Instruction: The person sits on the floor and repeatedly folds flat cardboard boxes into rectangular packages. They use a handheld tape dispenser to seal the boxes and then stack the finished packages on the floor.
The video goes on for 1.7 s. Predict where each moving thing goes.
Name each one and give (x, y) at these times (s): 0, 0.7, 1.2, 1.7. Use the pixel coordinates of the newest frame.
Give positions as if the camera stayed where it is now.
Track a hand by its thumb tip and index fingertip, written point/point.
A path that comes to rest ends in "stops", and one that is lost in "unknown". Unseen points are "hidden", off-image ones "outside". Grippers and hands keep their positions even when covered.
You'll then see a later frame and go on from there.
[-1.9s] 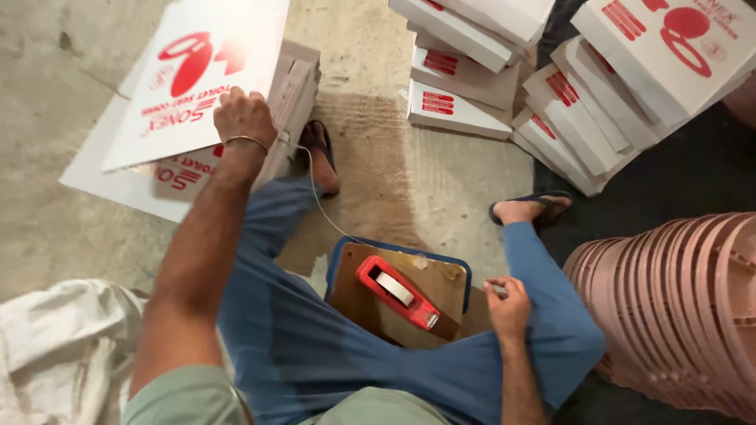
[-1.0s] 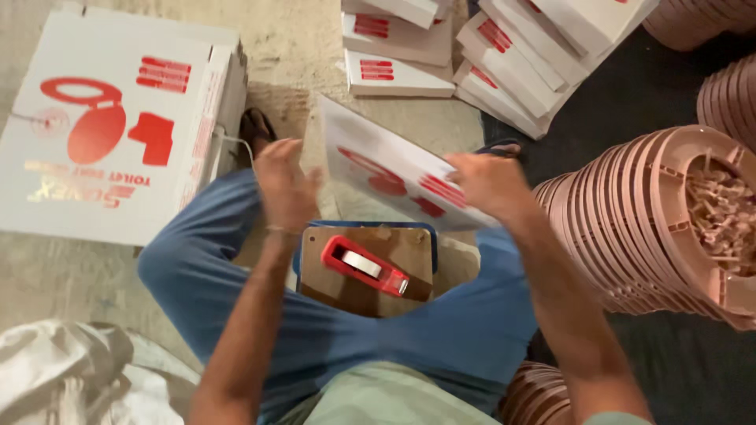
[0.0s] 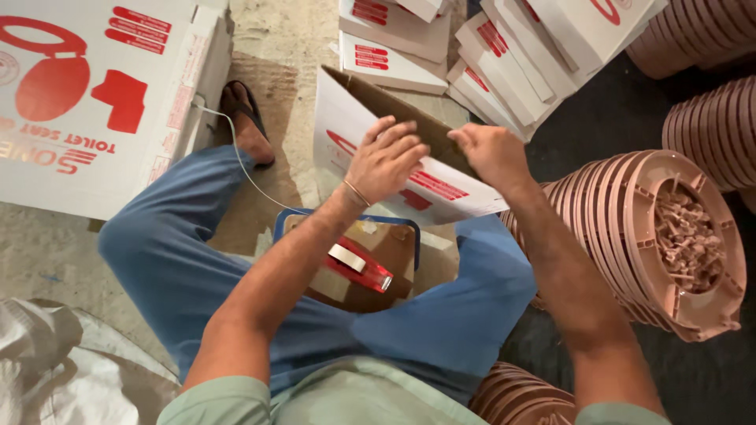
white printed cardboard box: (408, 159) (373, 162) (379, 160) (390, 162)
left hand: (416, 165)/(424, 151) (413, 183)/(408, 175) (302, 125)/(302, 128) (306, 122)/(302, 125)
right hand: (451, 137)/(461, 141) (395, 138)/(416, 143) (407, 119)/(427, 116) (499, 144)/(521, 145)

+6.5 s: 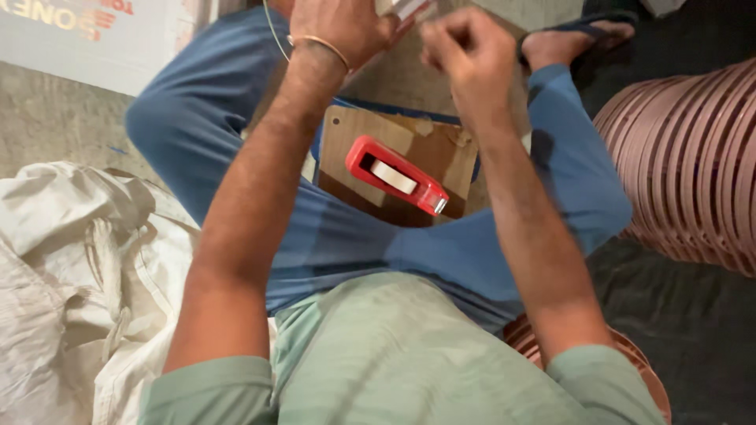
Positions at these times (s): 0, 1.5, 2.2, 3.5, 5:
white printed cardboard box: (83, 35) (109, 15) outside (464, 117) (434, 60)
right hand: (434, 36)/(440, 48) outside (497, 121)/(509, 108) (513, 86)/(503, 75) (418, 1)/(448, 4)

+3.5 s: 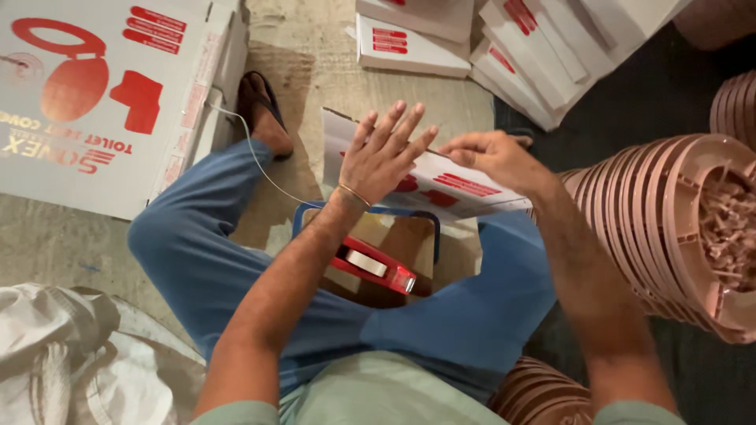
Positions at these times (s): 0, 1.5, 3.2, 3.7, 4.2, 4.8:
white printed cardboard box: (419, 177) (388, 145) (368, 131) hidden hidden (376, 123)
red tape dispenser: (372, 266) (372, 266) (372, 266) (376, 238) (376, 253) (376, 253)
left hand: (410, 155)/(434, 124) (279, 106)/(301, 103) (444, 138)/(465, 100) unknown
right hand: (453, 160)/(445, 154) (377, 109)/(398, 110) (497, 130)/(502, 134) (417, 262)/(425, 259) (451, 183)/(454, 188) (429, 119)/(440, 130)

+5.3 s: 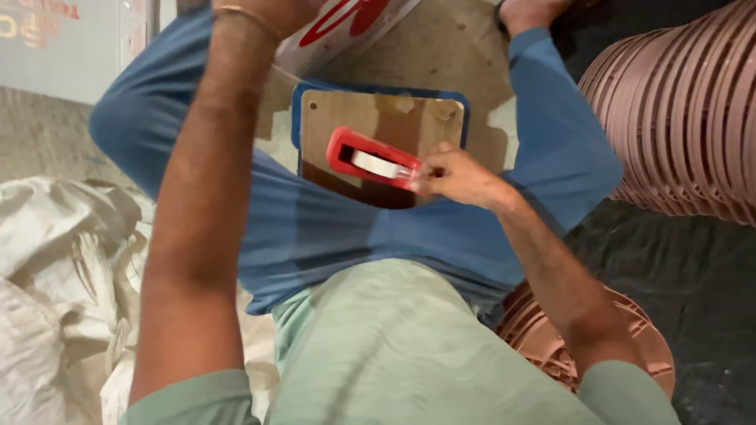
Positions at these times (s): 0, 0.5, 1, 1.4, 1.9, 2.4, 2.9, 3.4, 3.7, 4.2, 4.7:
white printed cardboard box: (366, 5) (349, 8) outside (411, 8) outside outside stops
white printed cardboard box: (65, 41) (65, 41) (65, 41) (65, 41) (65, 41) outside hidden outside (422, 8) outside outside
red tape dispenser: (378, 163) (375, 184) stops
right hand: (420, 187)/(420, 182) (450, 132)/(453, 133) outside/(356, 9) (370, 54)/outside outside (526, 77)/(535, 76) (486, 92)/(500, 80) outside outside outside outside

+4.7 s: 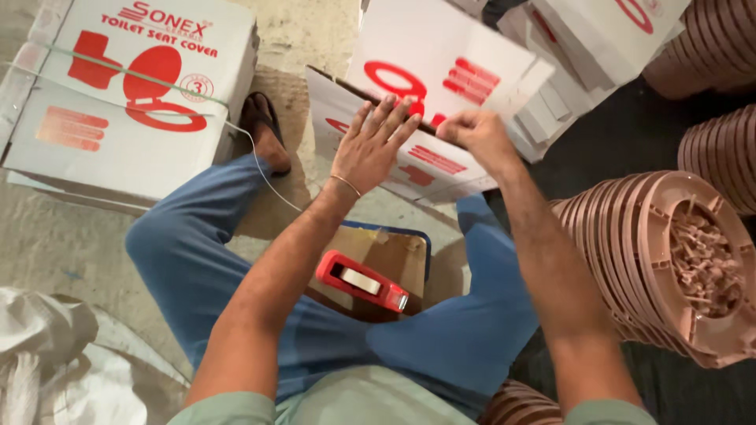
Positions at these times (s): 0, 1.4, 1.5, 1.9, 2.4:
white printed cardboard box: (396, 148) (451, 179) (457, 179) (452, 179) (476, 174)
left hand: (388, 146)/(413, 114) (339, 137)/(335, 132) (348, 141)/(343, 138) (339, 147)/(332, 138) (336, 137)/(322, 129)
right hand: (436, 128)/(439, 125) (434, 147)/(453, 148) (439, 143)/(457, 145) (496, 156)/(530, 141) (488, 198)/(523, 178)

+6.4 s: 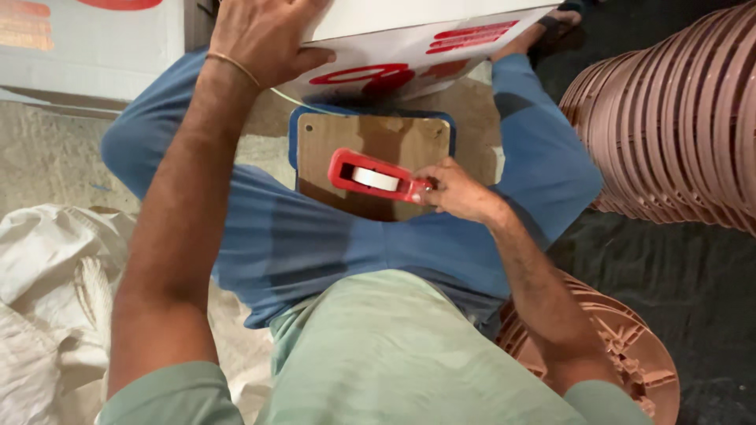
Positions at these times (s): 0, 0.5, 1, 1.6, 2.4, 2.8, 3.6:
white printed cardboard box: hidden hidden (412, 46) (432, 29) outside hidden hidden
right hand: (415, 197)/(413, 179) (449, 195)/(460, 194) (425, 132)/(436, 133) (382, 51)/(386, 60) outside unknown

